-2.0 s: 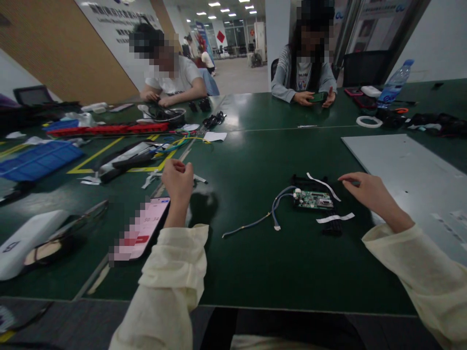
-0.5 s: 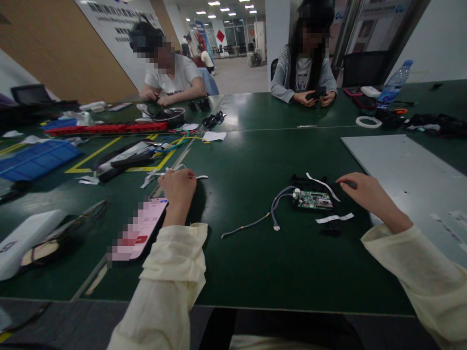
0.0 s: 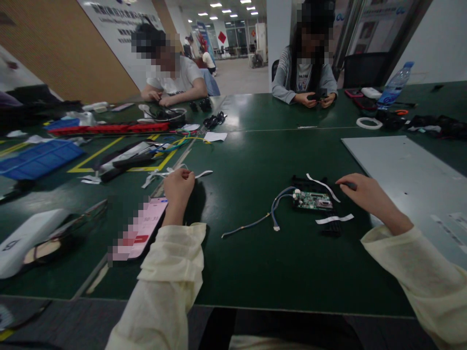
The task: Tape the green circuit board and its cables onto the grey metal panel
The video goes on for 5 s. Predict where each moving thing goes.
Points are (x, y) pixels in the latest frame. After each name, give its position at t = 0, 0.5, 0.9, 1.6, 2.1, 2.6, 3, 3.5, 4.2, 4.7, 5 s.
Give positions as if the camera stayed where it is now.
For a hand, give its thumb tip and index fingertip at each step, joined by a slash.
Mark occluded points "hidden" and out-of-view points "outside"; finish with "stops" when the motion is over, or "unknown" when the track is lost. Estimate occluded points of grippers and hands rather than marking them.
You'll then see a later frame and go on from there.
green circuit board in black bracket with cables: (312, 199) (312, 199) (312, 199) (312, 199) (312, 199) (312, 199) (314, 199) (285, 175) (301, 198) stops
grey metal panel: (423, 193) (423, 193) (423, 193) (423, 193) (423, 193) (425, 195) (415, 194) (379, 188) (336, 193) (333, 195) (319, 199)
left hand: (192, 175)/(191, 174) (192, 178)/(192, 169) (192, 174)/(191, 169) (190, 169)/(192, 165) (259, 185)/(259, 169) (303, 219)/(303, 174) (307, 216)/(308, 178) (277, 197)/(276, 157) (293, 221)/(295, 179) (292, 220)/(293, 183) (294, 221)/(294, 183)
right hand: (341, 186)/(336, 184) (341, 187)/(335, 184) (340, 188)/(335, 183) (344, 184)/(338, 179) (368, 179)/(379, 173) (357, 182)/(367, 173) (353, 183)/(362, 172) (326, 200)/(332, 178) (322, 219)/(310, 217) (339, 191)/(343, 178) (332, 201)/(332, 183)

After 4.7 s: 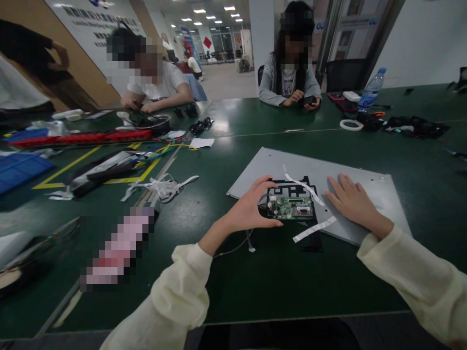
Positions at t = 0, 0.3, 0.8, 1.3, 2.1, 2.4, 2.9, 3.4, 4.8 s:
green circuit board in black bracket with cables: (290, 204) (293, 205) (299, 215) (295, 212) stops
grey metal panel: (322, 197) (308, 202) (286, 221) stops
left hand: (282, 227)/(281, 189) (284, 227)/(282, 189) (295, 240)/(291, 199) (269, 201)/(267, 182) (247, 193)/(245, 198) (231, 177)/(233, 181) (239, 177)/(232, 185) (238, 182)/(237, 176) (241, 183)/(238, 166)
right hand: (327, 193)/(331, 180) (321, 203)/(320, 185) (330, 187)/(320, 179) (323, 192)/(315, 185) (322, 195)/(313, 186) (321, 196)/(314, 186) (321, 196)/(314, 185) (320, 198)/(313, 186) (319, 202)/(310, 193)

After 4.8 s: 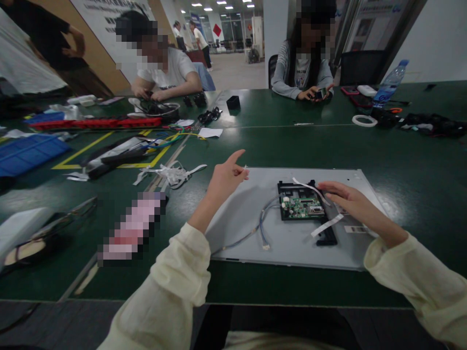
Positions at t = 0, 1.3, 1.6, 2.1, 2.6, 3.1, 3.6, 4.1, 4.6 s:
left hand: (249, 172)/(246, 156) (239, 168)/(244, 166) (235, 165)/(238, 166) (185, 156)/(183, 154) (181, 171)/(180, 166) (178, 166)/(178, 167) (180, 167)/(182, 164) (182, 168)/(182, 166) (181, 164)/(180, 162)
right hand: (327, 195)/(318, 186) (327, 196)/(317, 190) (327, 197)/(317, 190) (328, 197)/(317, 190) (327, 197)/(317, 191) (327, 197)/(317, 191) (323, 201)/(317, 183) (314, 217)/(309, 184) (315, 215)/(315, 178)

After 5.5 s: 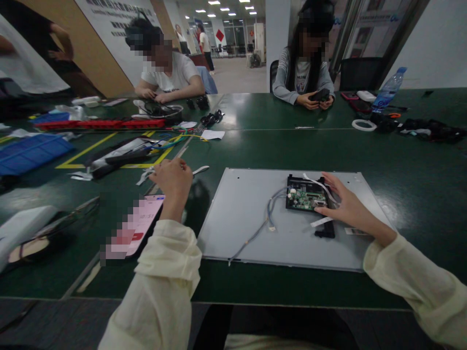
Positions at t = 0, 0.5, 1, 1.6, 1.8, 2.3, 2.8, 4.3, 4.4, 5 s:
tangle of white tape strips: (153, 174) (153, 174) (153, 174) (153, 174) (153, 174) (153, 174) (169, 176) stops
left hand: (184, 167)/(184, 165) (186, 168)/(186, 166) (190, 165)/(186, 167) (187, 171)/(188, 164) (190, 170)/(184, 163) (203, 166)/(200, 163) (204, 168)/(206, 169) (208, 174)/(209, 167) (210, 175)/(210, 167) (198, 169)/(197, 159)
right hand: (317, 209)/(322, 174) (317, 210)/(321, 176) (317, 210)/(320, 177) (317, 212)/(314, 184) (317, 212)/(314, 186) (317, 213)/(312, 192) stops

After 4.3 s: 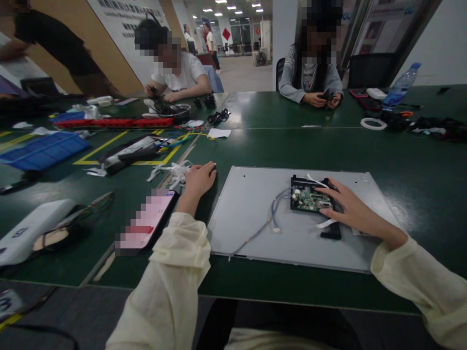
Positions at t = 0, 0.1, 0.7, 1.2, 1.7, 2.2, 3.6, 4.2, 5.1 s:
left hand: (214, 171)/(215, 165) (216, 172)/(216, 164) (205, 166)/(204, 156) (208, 165)/(210, 161) (202, 164)/(202, 160) (199, 164)/(202, 167) (196, 169)/(199, 167) (206, 161)/(206, 163) (242, 243)/(246, 242)

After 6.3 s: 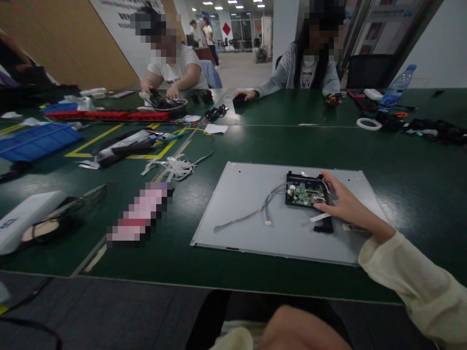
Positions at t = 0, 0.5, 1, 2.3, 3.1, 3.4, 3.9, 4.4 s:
green circuit board in black bracket with cables: (306, 193) (306, 192) (304, 195) (303, 194) (295, 194) stops
right hand: (317, 205)/(322, 173) (317, 205)/(322, 171) (316, 208)/(321, 173) (314, 207)/(320, 170) (307, 207)/(311, 170) stops

